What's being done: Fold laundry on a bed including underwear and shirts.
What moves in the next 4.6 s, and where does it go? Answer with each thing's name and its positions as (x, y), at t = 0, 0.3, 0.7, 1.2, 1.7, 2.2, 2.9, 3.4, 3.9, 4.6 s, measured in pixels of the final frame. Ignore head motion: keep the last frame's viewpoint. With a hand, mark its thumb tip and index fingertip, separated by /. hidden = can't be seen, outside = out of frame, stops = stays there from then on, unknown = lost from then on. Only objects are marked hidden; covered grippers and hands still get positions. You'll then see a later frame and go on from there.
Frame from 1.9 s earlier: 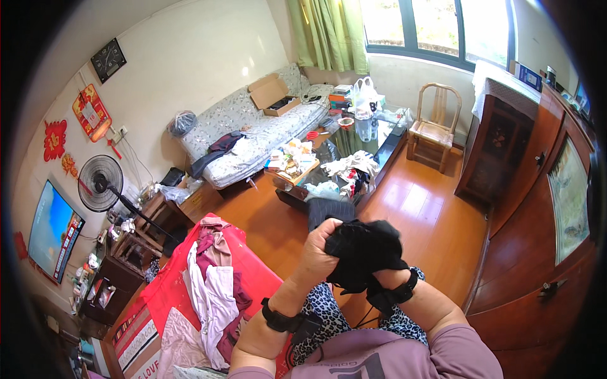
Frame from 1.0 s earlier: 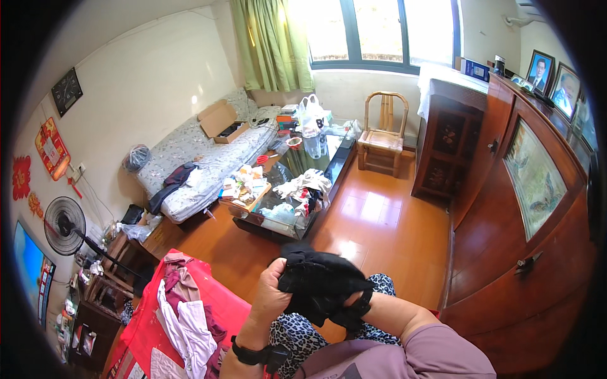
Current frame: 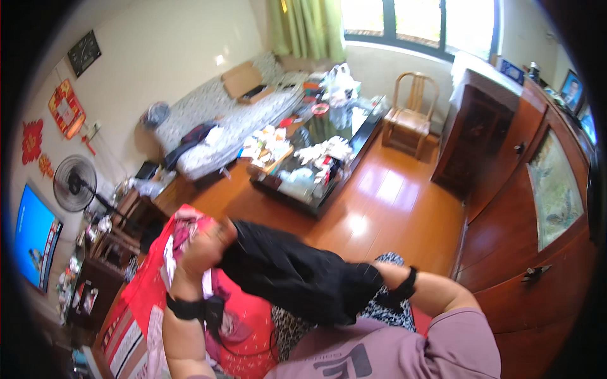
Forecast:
black pinstriped trousers: (299, 277) (241, 244) (223, 293) (170, 366) (219, 315) (333, 178) (340, 298) (300, 198) (324, 230) (324, 242)
left hand: (234, 230)/(234, 221) (75, 215)/(95, 194) (47, 255)/(58, 237) unknown
right hand: (323, 282)/(312, 275) (398, 223)/(393, 221) (380, 251)/(378, 248) (282, 291)/(259, 274) (279, 203)/(274, 196) (337, 144)/(331, 139) (319, 297)/(317, 287) (328, 271)/(314, 253) (322, 214)/(313, 189) (314, 192)/(304, 192)

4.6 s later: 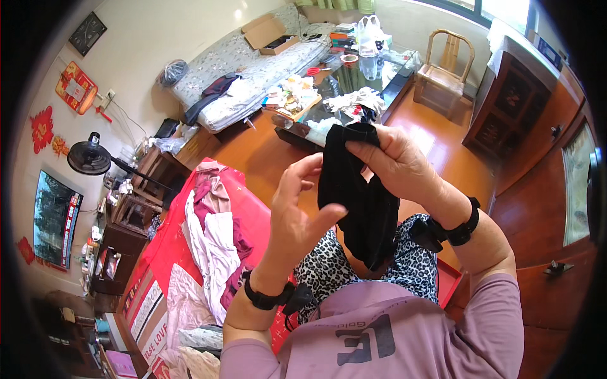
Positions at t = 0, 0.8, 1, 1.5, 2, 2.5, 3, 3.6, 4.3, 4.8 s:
black pinstriped trousers: (358, 201) (341, 210) (346, 224) (363, 239) (372, 230) (375, 220) (378, 240) (360, 257) (357, 257) (354, 255)
left hand: (342, 197)/(321, 156) (300, 193)/(296, 186) (305, 239)/(306, 224) (302, 282)/(301, 273) (323, 277)/(331, 274) (334, 245)/(345, 237) (366, 232)/(363, 232) (362, 230)/(359, 227) (354, 229)/(352, 225) (347, 222)/(345, 219)
right hand: (350, 141)/(337, 140) (375, 155)/(365, 151) (385, 209)/(359, 194) (401, 227)/(403, 216) (403, 181)/(415, 183) (396, 181)/(379, 167) (394, 188)/(391, 182) (365, 208)/(367, 215) (366, 217)/(368, 219) (363, 220)/(363, 220)

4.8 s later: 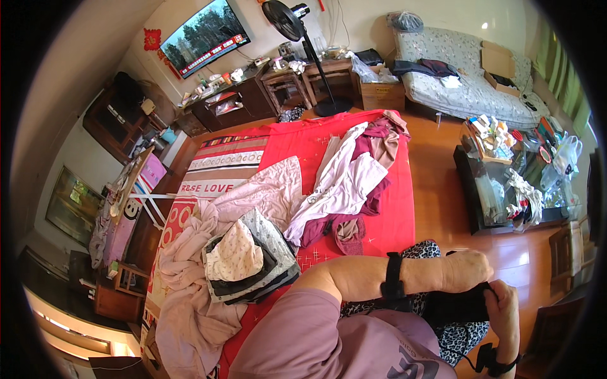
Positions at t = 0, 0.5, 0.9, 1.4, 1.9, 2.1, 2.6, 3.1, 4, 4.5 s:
black pinstriped trousers: (457, 306) (462, 300) (492, 309) (487, 319) (481, 309) (482, 294) (460, 305) (450, 304) (460, 297) (476, 283)
left hand: (479, 280)/(478, 277) (481, 266)/(483, 263) (481, 297)/(487, 297) (481, 304)/(491, 306) (463, 285)/(476, 291) (452, 289)/(466, 294) (437, 296)/(455, 299) (432, 294)/(452, 298) (436, 287)/(455, 293) (451, 269)/(464, 271)
right hand: (489, 291)/(490, 291) (501, 311)/(515, 297) (533, 289)/(536, 284) (506, 300)/(513, 288) (497, 298)/(503, 287) (486, 320)/(494, 311) (487, 304)/(482, 301) (463, 303)/(467, 292) (469, 303)/(471, 286) (490, 286)/(496, 282)

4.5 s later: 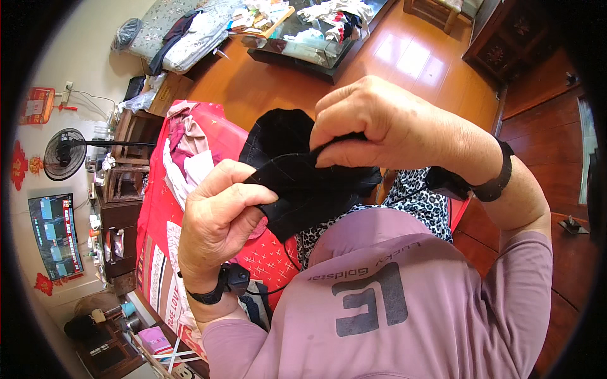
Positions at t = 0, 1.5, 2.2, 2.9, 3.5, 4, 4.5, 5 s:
black pinstriped trousers: (303, 180) (344, 144) (333, 95) (350, 126) (353, 127) (343, 139) (354, 153) (345, 161)
left hand: (265, 202)/(271, 192) (136, 51)/(145, 49) (267, 1)/(274, 7) (340, 22)/(353, 37) (354, 82)/(356, 60) (311, 109)/(336, 90) (316, 131)/(355, 103) (318, 140)/(356, 96)
right hand: (325, 159)/(327, 147) outside (368, 24)/(359, 9) (346, 44)/(369, 21) (367, 87)/(371, 54) (386, 129)/(388, 112) (395, 159)/(396, 141) (383, 163)/(381, 151)

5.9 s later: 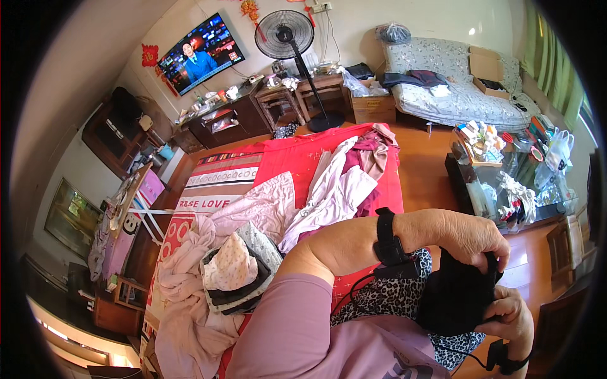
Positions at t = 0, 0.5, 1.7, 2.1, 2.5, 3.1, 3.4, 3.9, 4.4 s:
black pinstriped trousers: (457, 294) (454, 301) (478, 281) (481, 281) (482, 280) (481, 279) (480, 275) (485, 271) (479, 269)
left hand: (484, 273)/(500, 268) (482, 282)/(490, 283) (500, 252)/(506, 246) (502, 246)/(507, 239) (502, 240)/(509, 236) (502, 243)/(509, 238) (500, 240)/(506, 233) (509, 231)/(512, 223) (507, 231)/(513, 225)
right hand: (475, 336)/(485, 321) (468, 343)/(480, 330) (539, 286)/(546, 289) (548, 279)/(557, 286) (552, 269)/(556, 248) (553, 262)/(556, 261) (554, 262)/(558, 264) (560, 266)/(565, 265) (550, 255)/(551, 242)

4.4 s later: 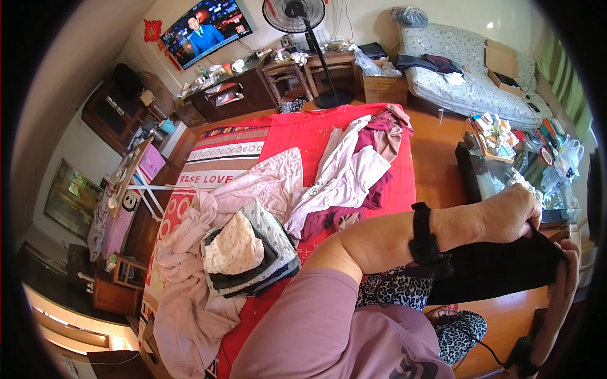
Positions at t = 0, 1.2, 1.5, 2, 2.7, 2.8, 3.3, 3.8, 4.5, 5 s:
black pinstriped trousers: (495, 267) (495, 275) (508, 261) (513, 278) (513, 280) (513, 281) (514, 277) (528, 280) (540, 265) (530, 241)
left hand: (527, 232)/(533, 227) (519, 234)/(527, 224) (503, 225)/(514, 209) (499, 260)/(512, 244) (490, 270)/(496, 256) (490, 269)/(494, 254) (501, 245)/(505, 235) (526, 213)/(528, 202) (576, 158)/(585, 160) (570, 128)/(575, 130)
right hand: (560, 262)/(563, 249) (545, 250)/(545, 242) (546, 249)/(548, 241) (538, 259)/(541, 248) (543, 260)/(546, 250) (544, 263)/(547, 254) (545, 267)/(548, 256) (541, 303)/(559, 275) unknown

